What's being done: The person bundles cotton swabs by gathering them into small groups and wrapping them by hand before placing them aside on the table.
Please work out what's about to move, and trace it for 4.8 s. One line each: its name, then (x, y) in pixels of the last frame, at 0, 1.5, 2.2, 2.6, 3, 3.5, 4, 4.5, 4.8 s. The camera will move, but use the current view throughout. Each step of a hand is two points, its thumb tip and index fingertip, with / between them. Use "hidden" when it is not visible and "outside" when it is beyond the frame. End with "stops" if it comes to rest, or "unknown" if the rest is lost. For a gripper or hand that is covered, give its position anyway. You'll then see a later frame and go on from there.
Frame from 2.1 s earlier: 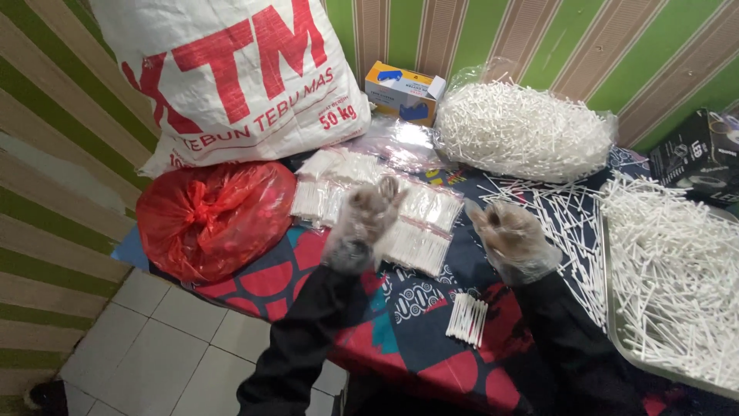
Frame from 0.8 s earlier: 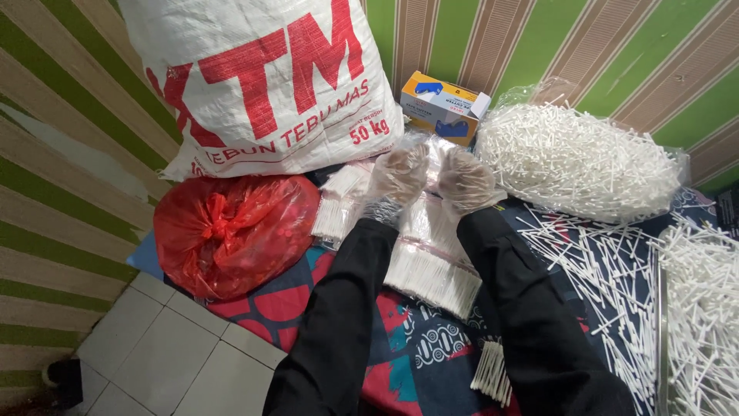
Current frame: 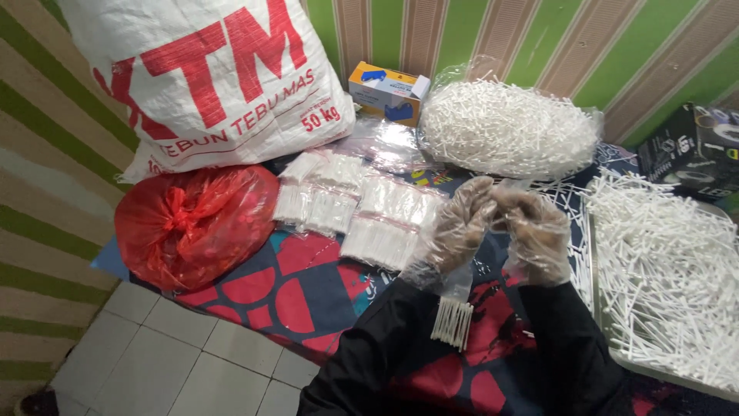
small clear zip bag: (506, 194) (518, 211) (514, 214) (511, 213) (511, 215) (512, 216) (511, 218) (508, 220) (497, 234)
left hand: (498, 207)/(490, 177) (503, 228)/(497, 222) (496, 223)/(493, 222) (504, 223)/(496, 215) (508, 215)/(510, 222) (507, 227)/(505, 207) (491, 231)/(494, 213) (506, 230)/(503, 208) (489, 237)/(489, 224)
right hand: (500, 196)/(498, 193) (495, 238)/(499, 227) (504, 250)/(504, 227) (501, 245)/(506, 227) (500, 242)/(506, 229) (500, 238)/(506, 233) (497, 234)/(501, 235) (506, 237)/(504, 239) (508, 241)/(507, 255)

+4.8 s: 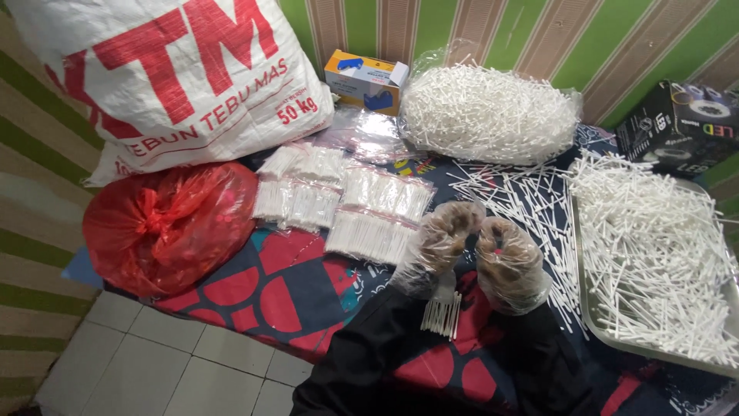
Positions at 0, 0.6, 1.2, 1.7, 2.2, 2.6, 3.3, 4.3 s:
small clear zip bag: (477, 224) (481, 211) (473, 227) (473, 255) (466, 254) (467, 261) (428, 234) (432, 240)
small bunch of white cotton swabs: (450, 314) (450, 314) (450, 314) (450, 314) (450, 314) (450, 314) (450, 314) (481, 275)
left hand: (470, 227)/(470, 214) (472, 214)/(459, 212) (463, 226)/(460, 222) (466, 240)/(458, 244) (449, 239)/(446, 238) (468, 264)/(466, 266) (417, 227)/(413, 235) (417, 236)/(414, 241)
right hand: (487, 231)/(488, 245) (517, 219)/(494, 228) (506, 248)/(504, 237) (493, 256)/(483, 229) (492, 262)/(476, 227) (506, 266)/(483, 249) (460, 291)/(472, 299) (463, 274)/(465, 279)

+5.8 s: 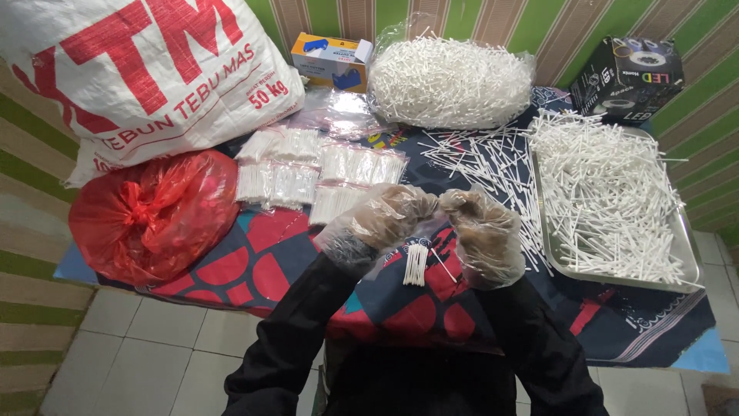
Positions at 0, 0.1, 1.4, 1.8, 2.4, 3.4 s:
small clear zip bag: (425, 220) (426, 218) (407, 212) (406, 208) (410, 213) (405, 215)
small bunch of white cotton swabs: (417, 265) (417, 265) (417, 265) (425, 251) (431, 245) (446, 230)
left hand: (415, 198)/(430, 203) (416, 204)/(420, 206) (393, 207)/(397, 194) (391, 201)/(400, 204) (394, 189)/(427, 208) (387, 209)/(425, 202)
right hand: (464, 200)/(463, 196) (444, 215)/(446, 193) (437, 264)/(445, 250) (446, 269)/(444, 256) (444, 265)/(443, 243) (452, 236)/(447, 226)

